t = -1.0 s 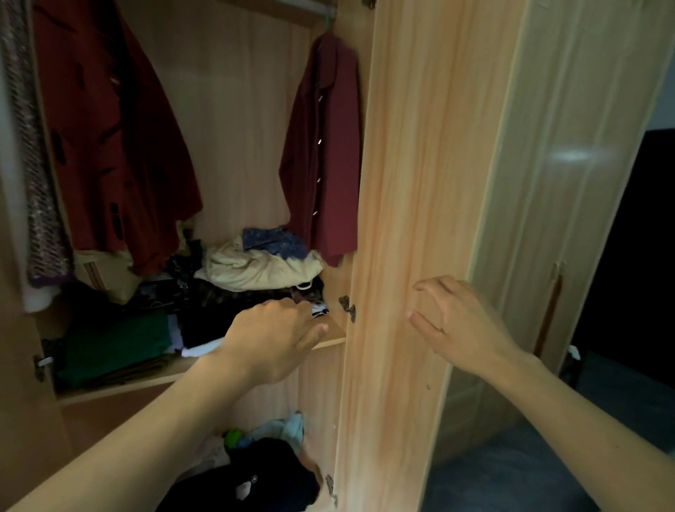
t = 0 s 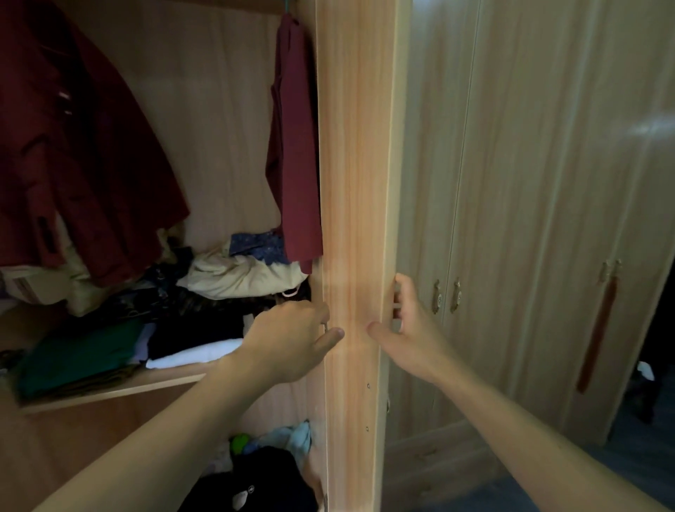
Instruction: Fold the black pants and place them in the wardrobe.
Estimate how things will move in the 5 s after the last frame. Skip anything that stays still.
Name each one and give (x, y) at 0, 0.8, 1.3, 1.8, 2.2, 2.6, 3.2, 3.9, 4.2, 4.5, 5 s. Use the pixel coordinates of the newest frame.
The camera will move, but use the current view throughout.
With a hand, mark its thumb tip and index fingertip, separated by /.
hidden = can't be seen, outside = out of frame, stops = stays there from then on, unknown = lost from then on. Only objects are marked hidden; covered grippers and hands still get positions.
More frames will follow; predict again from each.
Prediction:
light wooden wardrobe door with brass handle: (361, 243) (257, 242) (202, 238) (190, 228) (221, 222) (229, 220) (230, 223) (203, 234) stops
left hand: (341, 324)/(316, 331) (240, 328)/(236, 308) (173, 311)/(172, 269) (161, 294)/(154, 258) (162, 277)/(153, 246) (169, 272)/(156, 246) (166, 277)/(157, 253) (5, 340)/(9, 323) outside outside outside
right hand: (363, 320)/(386, 272) (250, 320)/(256, 278) (195, 325)/(212, 272) (155, 298)/(189, 245) (174, 296)/(194, 247) (177, 282)/(194, 244) (191, 283)/(194, 241) (57, 331)/(75, 309) outside/(0, 355) outside outside

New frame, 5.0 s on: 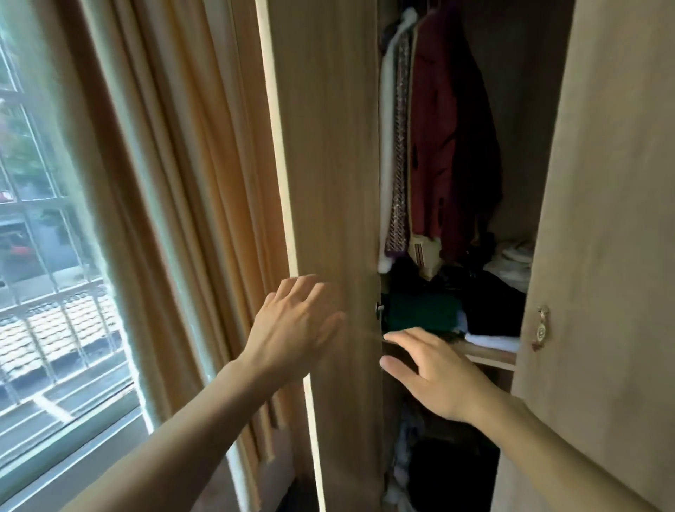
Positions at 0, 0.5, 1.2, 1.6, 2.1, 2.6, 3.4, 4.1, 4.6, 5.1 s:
light wooden wardrobe door with brass handle: (332, 238) (325, 224) (346, 232) (390, 227) (432, 218) (443, 219) (443, 210) (444, 214) stops
left hand: (343, 311)/(332, 288) (306, 292)/(287, 241) (309, 298)/(324, 251) (371, 297)/(400, 251) (478, 287)/(482, 244) (508, 295)/(510, 236) (523, 274)/(523, 230) (529, 261)/(524, 225) (527, 263)/(524, 219) (528, 260)/(524, 218)
right hand: (381, 354)/(382, 328) (342, 342)/(351, 317) (358, 341)/(369, 305) (393, 339)/(399, 290) (474, 330)/(481, 277) (509, 297)/(514, 265) (527, 268)/(540, 263) (533, 254)/(584, 213) (532, 255)/(580, 219) (534, 254)/(579, 220)

